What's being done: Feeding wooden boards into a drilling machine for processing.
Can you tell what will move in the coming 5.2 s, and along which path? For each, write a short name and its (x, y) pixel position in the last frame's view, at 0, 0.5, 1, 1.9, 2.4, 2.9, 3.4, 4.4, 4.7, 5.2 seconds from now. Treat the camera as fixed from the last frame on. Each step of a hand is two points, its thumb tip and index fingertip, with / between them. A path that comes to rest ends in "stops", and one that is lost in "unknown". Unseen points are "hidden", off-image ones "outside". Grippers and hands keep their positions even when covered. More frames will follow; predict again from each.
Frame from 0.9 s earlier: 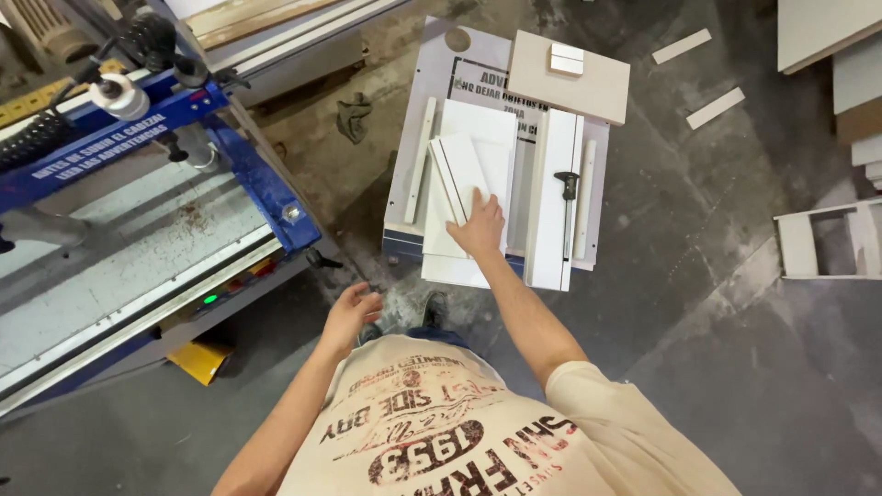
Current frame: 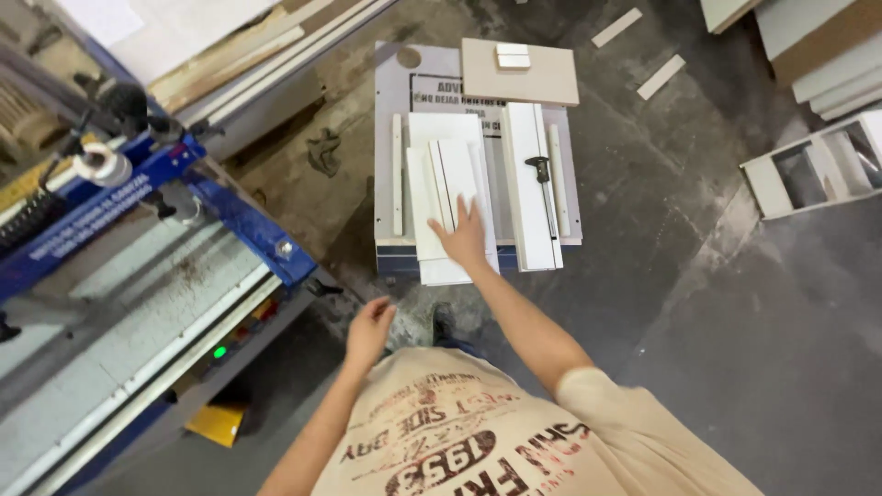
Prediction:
left hand: (395, 308)/(389, 298) (468, 296)/(463, 265) (499, 360)/(492, 344) outside outside outside outside/(421, 488) outside outside outside
right hand: (429, 224)/(457, 205) (502, 303)/(462, 285) (499, 336)/(492, 333) (472, 482)/(454, 489) outside outside outside (477, 441)/(473, 436) (458, 422)/(460, 431) outside

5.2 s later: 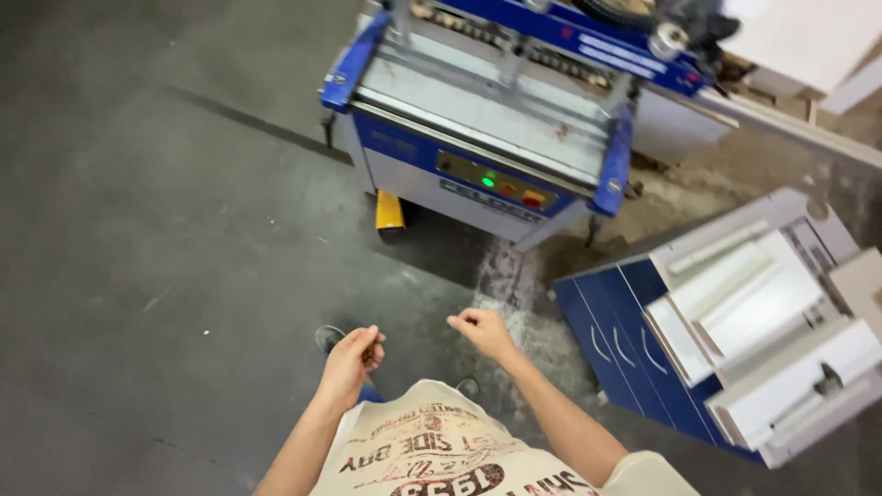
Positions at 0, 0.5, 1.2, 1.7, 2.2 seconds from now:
left hand: (376, 329)/(382, 339) (162, 237)/(174, 247) outside outside outside
right hand: (451, 321)/(455, 326) (237, 221)/(242, 227) (65, 10)/(71, 17) outside outside

